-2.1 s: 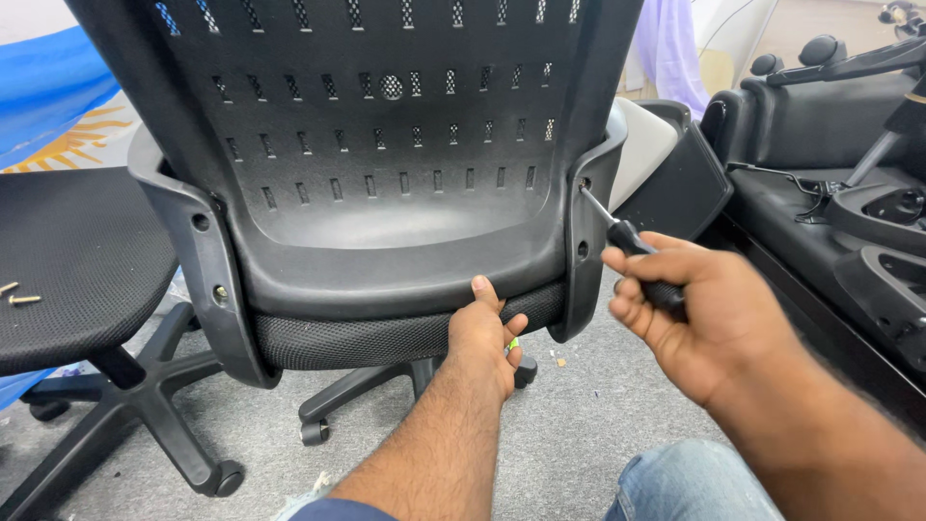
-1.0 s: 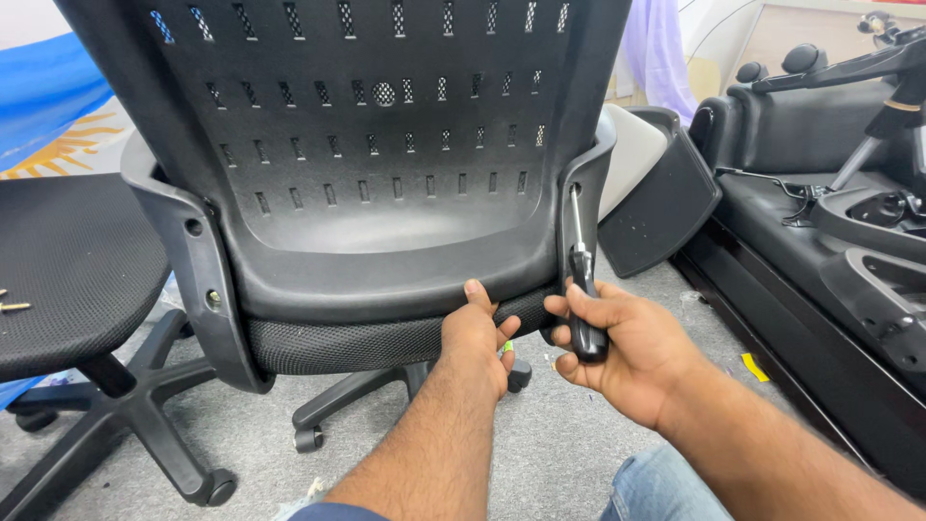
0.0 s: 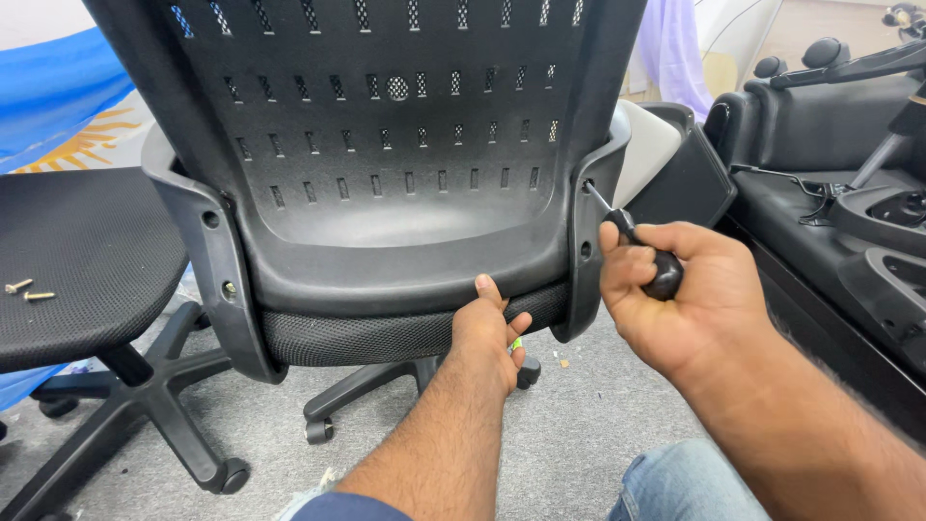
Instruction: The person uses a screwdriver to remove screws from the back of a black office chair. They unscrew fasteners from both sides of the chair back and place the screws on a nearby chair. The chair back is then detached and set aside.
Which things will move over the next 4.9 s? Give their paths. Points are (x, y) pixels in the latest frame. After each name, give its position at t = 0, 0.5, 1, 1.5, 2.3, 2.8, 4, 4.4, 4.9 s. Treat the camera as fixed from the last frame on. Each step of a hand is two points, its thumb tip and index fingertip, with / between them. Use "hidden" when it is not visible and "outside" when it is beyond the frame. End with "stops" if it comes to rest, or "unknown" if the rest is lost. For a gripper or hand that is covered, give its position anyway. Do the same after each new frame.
black-handled screwdriver: (629, 234) (653, 234) (619, 241) (624, 227) (625, 242) (624, 244) (635, 247) (634, 254) (670, 254)
black perforated chair backrest: (398, 123) (394, 123) (393, 123) (394, 120) (394, 128) (393, 149) (400, 156) stops
left hand: (482, 283)/(508, 301) (479, 283)/(506, 301) (477, 283)/(501, 303) (477, 283)/(495, 300) (477, 274)/(500, 291) (465, 250)/(465, 276) (544, 204)/(530, 211) (576, 188)/(568, 174) (580, 185)/(565, 164)
right hand: (645, 227)/(626, 237) (694, 215)/(637, 232) (607, 270)/(618, 241) (635, 237)/(635, 223) (611, 282)/(610, 239) (624, 280)/(624, 226) (636, 287)/(630, 231) (634, 296)/(629, 240) (672, 295)/(678, 241)

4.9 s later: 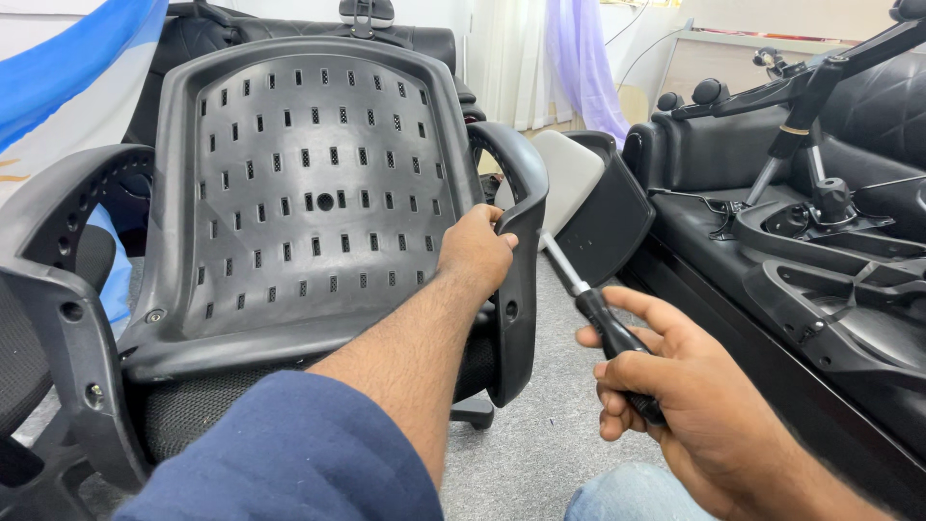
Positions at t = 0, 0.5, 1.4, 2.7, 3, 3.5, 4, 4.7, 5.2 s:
black-handled screwdriver: (602, 320) (601, 307) (390, 258) outside outside (171, 355) (146, 334) (158, 391) (172, 391)
black office chair with armrests: (282, 384) (282, 384) (282, 384) (282, 384) (282, 384) (282, 384) (233, 463) (256, 463) (270, 455)
small metal screw: hidden (510, 249) (296, 279) hidden outside outside stops
left hand: (514, 242)/(500, 219) (518, 261)/(505, 213) (347, 262)/(345, 249) outside outside (4, 407)/outside (110, 397)/(140, 381) (121, 426)/(164, 399) (127, 433)/(165, 402)
right hand: (606, 367)/(609, 302) (599, 345)/(611, 288) (365, 271)/(362, 269) outside outside (134, 413)/(151, 369) (141, 406)/(129, 373) (134, 479)/(134, 445) (146, 480)/(150, 444)

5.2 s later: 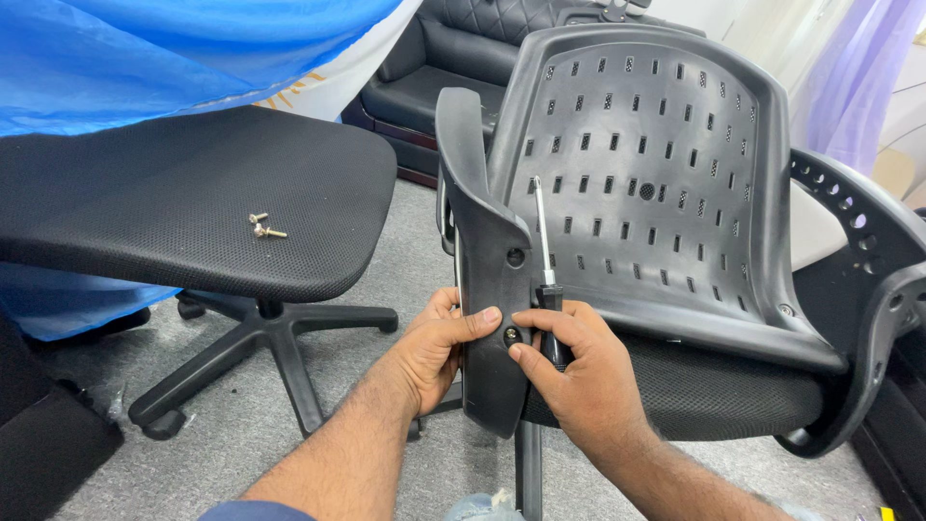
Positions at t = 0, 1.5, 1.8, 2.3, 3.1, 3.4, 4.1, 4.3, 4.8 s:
black-handled screwdriver: (550, 292) (422, 245) (350, 271) (364, 274) (509, 218) (709, 196) (737, 291) (728, 266) (833, 149)
black perforated chair backrest: (647, 192) (647, 192) (647, 192) (647, 192) (647, 192) (647, 192) (633, 178) (631, 149) (740, 58)
black office chair with armrests: (658, 379) (640, 367) stops
small metal screw: (512, 334) (379, 295) (318, 285) (230, 226) (237, 217) stops
left hand: (498, 311)/(480, 296) (366, 294)/(390, 293) (314, 290)/(322, 288) (218, 226)/(218, 231) (294, 163)/(289, 146) (629, 278)/(631, 264) (671, 285)/(647, 286) (656, 257)/(634, 253) (736, 160)/(711, 162)
right hand: (514, 354)/(516, 327) (392, 314)/(397, 311) (325, 320)/(320, 305) (345, 333)/(346, 318) (483, 239)/(529, 173) (682, 174)/(678, 191) (712, 296)/(715, 290) (702, 276)/(712, 269) (803, 184)/(835, 145)

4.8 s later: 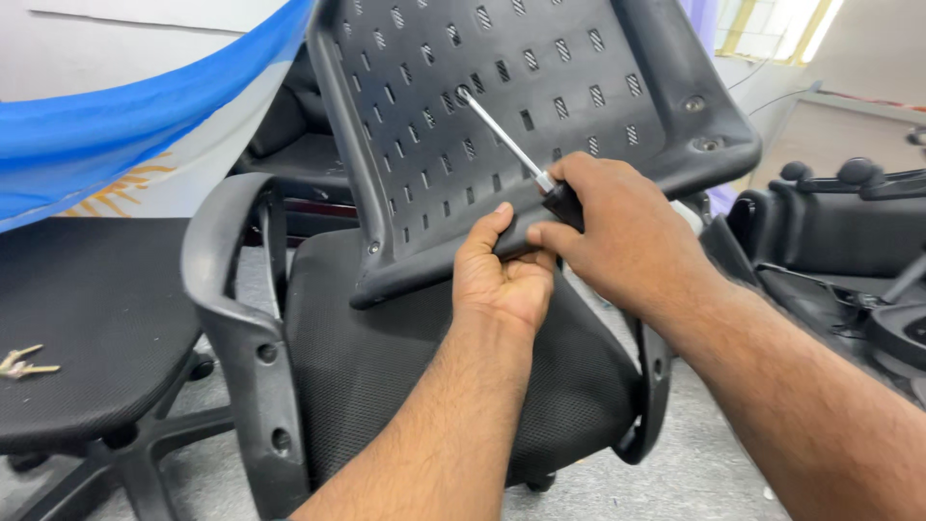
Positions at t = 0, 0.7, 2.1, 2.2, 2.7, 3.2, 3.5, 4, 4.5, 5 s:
black-handled screwdriver: (554, 194) outside outside outside outside outside outside outside (781, 444) (714, 410)
black perforated chair backrest: (499, 109) (869, 147) outside outside outside outside outside outside hidden hidden
black office chair with armrests: (434, 355) (434, 355) (434, 355) (434, 355) (434, 355) (434, 355) (434, 355) (434, 355) (434, 355) (487, 403)
left hand: (508, 208)/(501, 209) (869, 222)/(808, 227) outside outside outside outside outside outside (573, 401)/(582, 377) (344, 471)/(217, 404)
right hand: (537, 232)/(558, 189) (921, 319)/outside outside outside outside outside outside outside (720, 427)/(747, 403) (666, 414)/(692, 374)

